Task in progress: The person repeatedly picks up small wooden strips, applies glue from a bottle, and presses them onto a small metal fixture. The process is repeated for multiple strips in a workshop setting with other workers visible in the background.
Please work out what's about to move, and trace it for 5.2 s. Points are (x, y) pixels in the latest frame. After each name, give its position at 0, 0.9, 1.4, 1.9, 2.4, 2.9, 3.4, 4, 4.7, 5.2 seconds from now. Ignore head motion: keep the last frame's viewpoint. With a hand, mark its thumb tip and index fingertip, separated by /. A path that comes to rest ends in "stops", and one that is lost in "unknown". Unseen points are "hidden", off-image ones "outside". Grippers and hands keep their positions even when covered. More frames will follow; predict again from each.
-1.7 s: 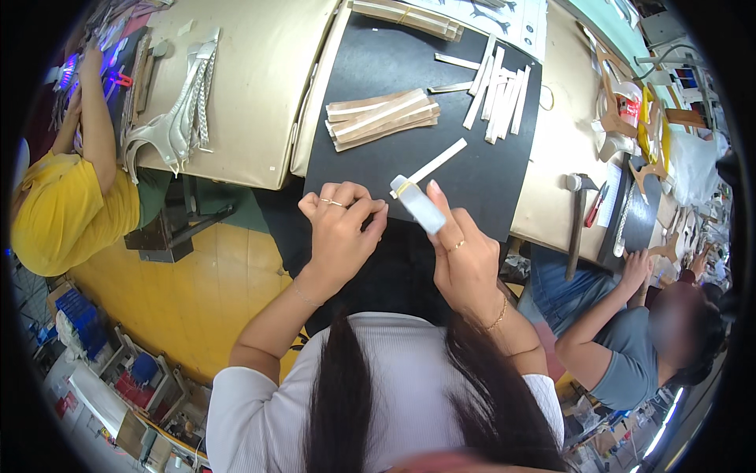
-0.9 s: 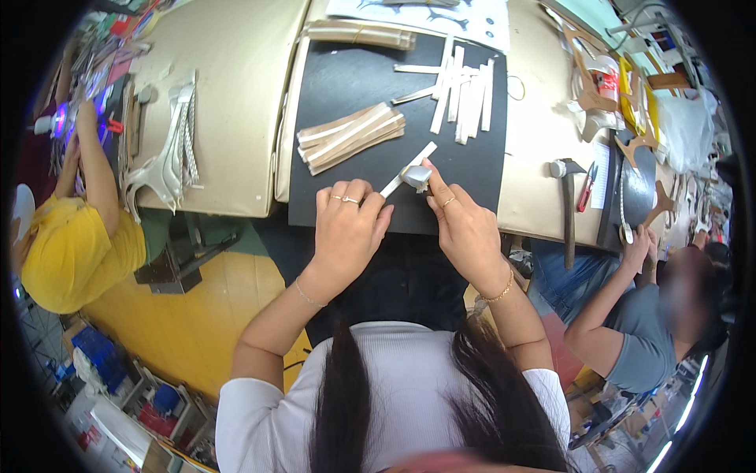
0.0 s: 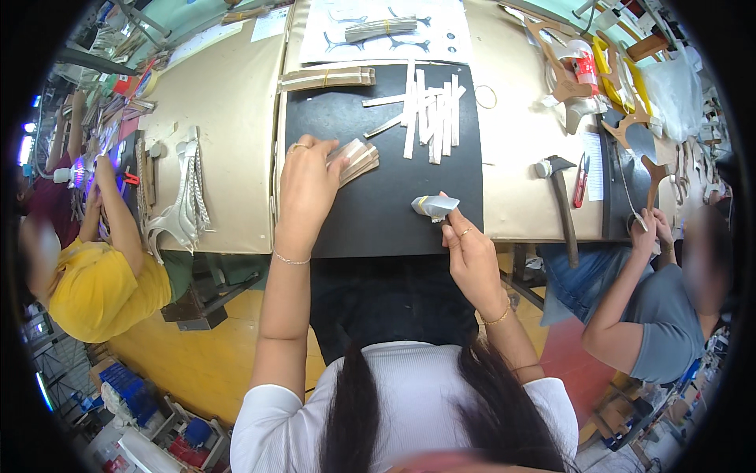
hammer with white head and wooden handle: (441, 215) (410, 195) (437, 198) (436, 209) (429, 204) (426, 204) (428, 203) (426, 204) (440, 207) (433, 212)
tan and cream strip: hidden (349, 176) (380, 216) (382, 218) stops
left hand: (341, 156)/(335, 144) (354, 181)/(346, 177) (394, 215)/(395, 200) (393, 215)/(404, 202) (390, 222)/(402, 202) (391, 219)/(404, 201) (393, 218)/(404, 202) (394, 217)/(404, 200) (408, 211)/(403, 205) (406, 205)/(402, 202)
right hand: (444, 229)/(442, 193) (415, 209)/(412, 174) (442, 213)/(441, 182) (442, 222)/(440, 184) (435, 218)/(431, 179) (433, 216)/(428, 179) (436, 217)/(431, 179) (437, 219)/(428, 179) (446, 222)/(443, 182) (440, 228)/(436, 188)

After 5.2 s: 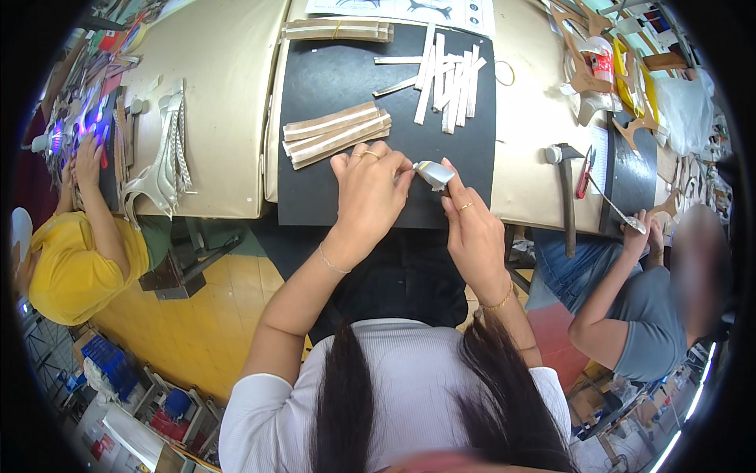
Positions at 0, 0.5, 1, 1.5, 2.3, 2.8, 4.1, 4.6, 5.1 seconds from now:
hammer with white head and wooden handle: (439, 184) (439, 183) (442, 183) (441, 179) (433, 178) (452, 182) (439, 172) (418, 184) (447, 172)
left hand: (409, 174)/(405, 170) (409, 180)/(405, 175) (407, 178)/(405, 174) (408, 179)/(406, 174) (401, 180)/(398, 179) (402, 182)/(399, 181) (396, 183)/(393, 179) stops
right hand: (444, 202)/(446, 159) (445, 200)/(445, 159) (447, 201)/(450, 157) (438, 195)/(439, 153) (438, 196)/(439, 154) (444, 196)/(454, 148) (441, 193)/(444, 146) (426, 201)/(420, 160) (444, 188)/(444, 138)

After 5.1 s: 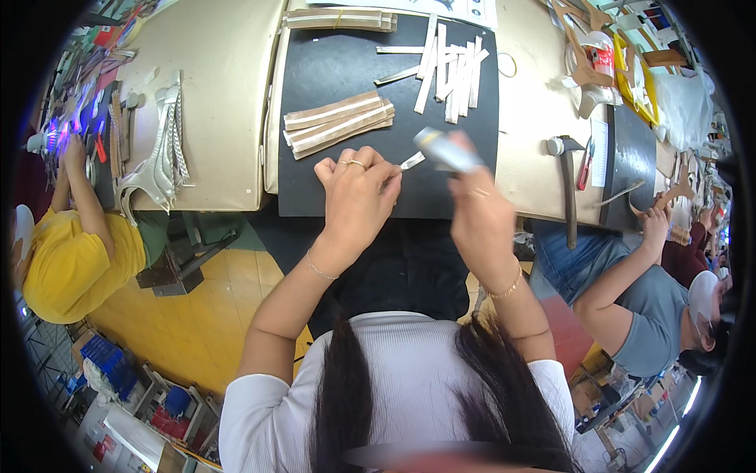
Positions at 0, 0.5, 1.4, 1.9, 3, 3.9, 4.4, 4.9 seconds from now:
hammer with white head and wooden handle: (451, 162) (454, 150) (431, 168) (457, 178) (432, 170) (440, 185) (417, 180) (431, 167)
left hand: (396, 176)/(394, 173) (398, 176)/(394, 174) (398, 176)/(393, 172) (397, 175)/(393, 175) (395, 185)/(391, 173) (391, 183)/(387, 180) (391, 194)/(383, 177) (395, 179)/(390, 174)
right hand: (447, 179)/(448, 127) (447, 174)/(452, 123) (439, 184)/(436, 139) (446, 190)/(461, 141) (436, 185)/(436, 143) (432, 196)/(435, 149) (421, 196)/(418, 152) (438, 184)/(435, 138)

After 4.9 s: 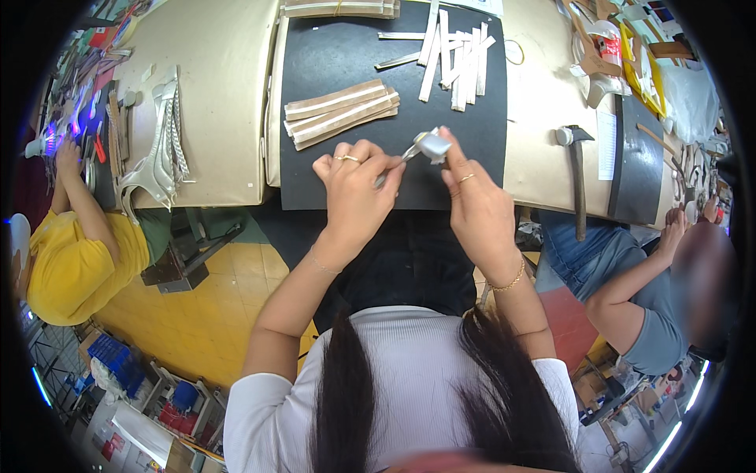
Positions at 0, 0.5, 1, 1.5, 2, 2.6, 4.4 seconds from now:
hammer with white head and wooden handle: (438, 157) (455, 145) (430, 154) (432, 156) (455, 162) hidden (419, 168)
tan and cream strip: (398, 163) (403, 156) (416, 143) stops
left hand: (401, 169)/(395, 164) (408, 156)/(406, 155) (407, 159)/(404, 159) (401, 167)/(395, 160) (401, 163)/(398, 164) (396, 172)/(393, 165) (395, 181)/(388, 181)
right hand: (445, 174)/(442, 127) (456, 165)/(456, 116) (440, 176)/(433, 126) (438, 173)/(433, 131) (448, 175)/(454, 125) unknown

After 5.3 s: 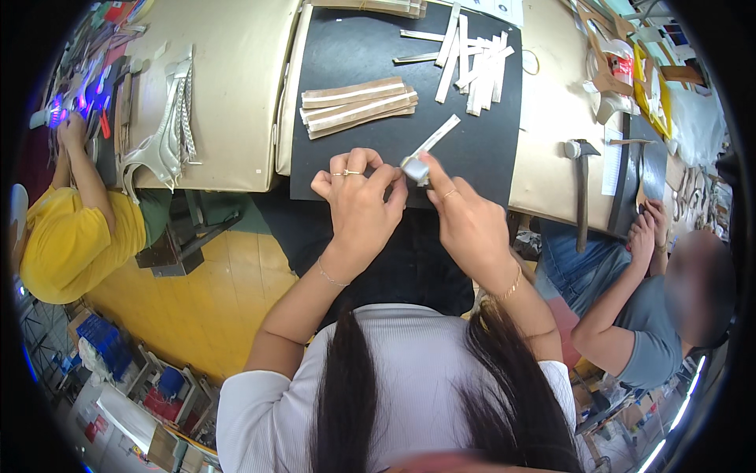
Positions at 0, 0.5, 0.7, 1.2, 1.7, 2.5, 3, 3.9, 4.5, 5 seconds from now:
hammer with white head and wooden handle: (422, 179) (425, 178) (449, 182) (415, 187) (416, 185) (411, 189) (398, 204) (504, 175) (522, 182) (485, 164)
tan and cream strip: (426, 145) (427, 148) (429, 149) (427, 150) (429, 155) (429, 158) (426, 156) (442, 191) (459, 232) (409, 162)
left hand: (398, 181)/(393, 178) (393, 185)/(388, 179) (394, 187)/(388, 182) (391, 190)/(385, 185) (388, 190)/(382, 190) (381, 197)/(378, 194) (365, 190)/(360, 183) (458, 166)/(454, 156) (458, 188)/(459, 188) (429, 153)/(427, 148)
right hand: (435, 190)/(430, 143) (434, 195)/(425, 152) (438, 197)/(435, 147) (426, 205)/(415, 161) (425, 206)/(415, 158) (419, 210)/(409, 161) (407, 216)/(394, 169) (472, 169)/(488, 144) (481, 187)/(497, 146) (480, 173)/(491, 148)

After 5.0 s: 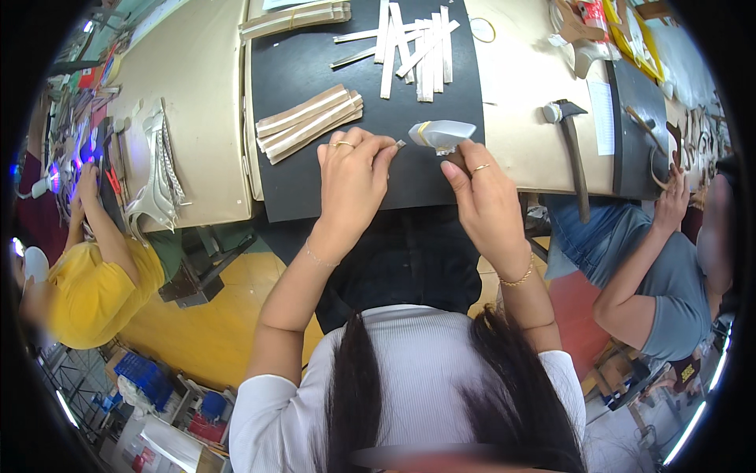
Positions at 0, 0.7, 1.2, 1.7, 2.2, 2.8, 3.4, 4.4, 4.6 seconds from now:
hammer with white head and wooden handle: (449, 150) (441, 146) (413, 147) (425, 139) (468, 137) (448, 153) stops
tan and cream strip: (371, 166) (363, 170) (367, 166) (365, 168) (366, 169) (334, 159) (385, 187) (388, 195) (377, 211)
left hand: (394, 151)/(391, 146) (387, 165)/(395, 147) (382, 170)/(389, 156) (378, 174)/(385, 156) (391, 156)/(383, 142) (366, 159)/(362, 146) (384, 189)/(384, 167) (384, 176)/(385, 173) (373, 173)/(379, 170)
right hand: (444, 162)/(451, 132) (428, 163)/(423, 111) (423, 167)/(412, 119) (427, 164)/(417, 110) (458, 151)/(464, 109) (396, 168)/(401, 156) (396, 184)/(396, 178) stops

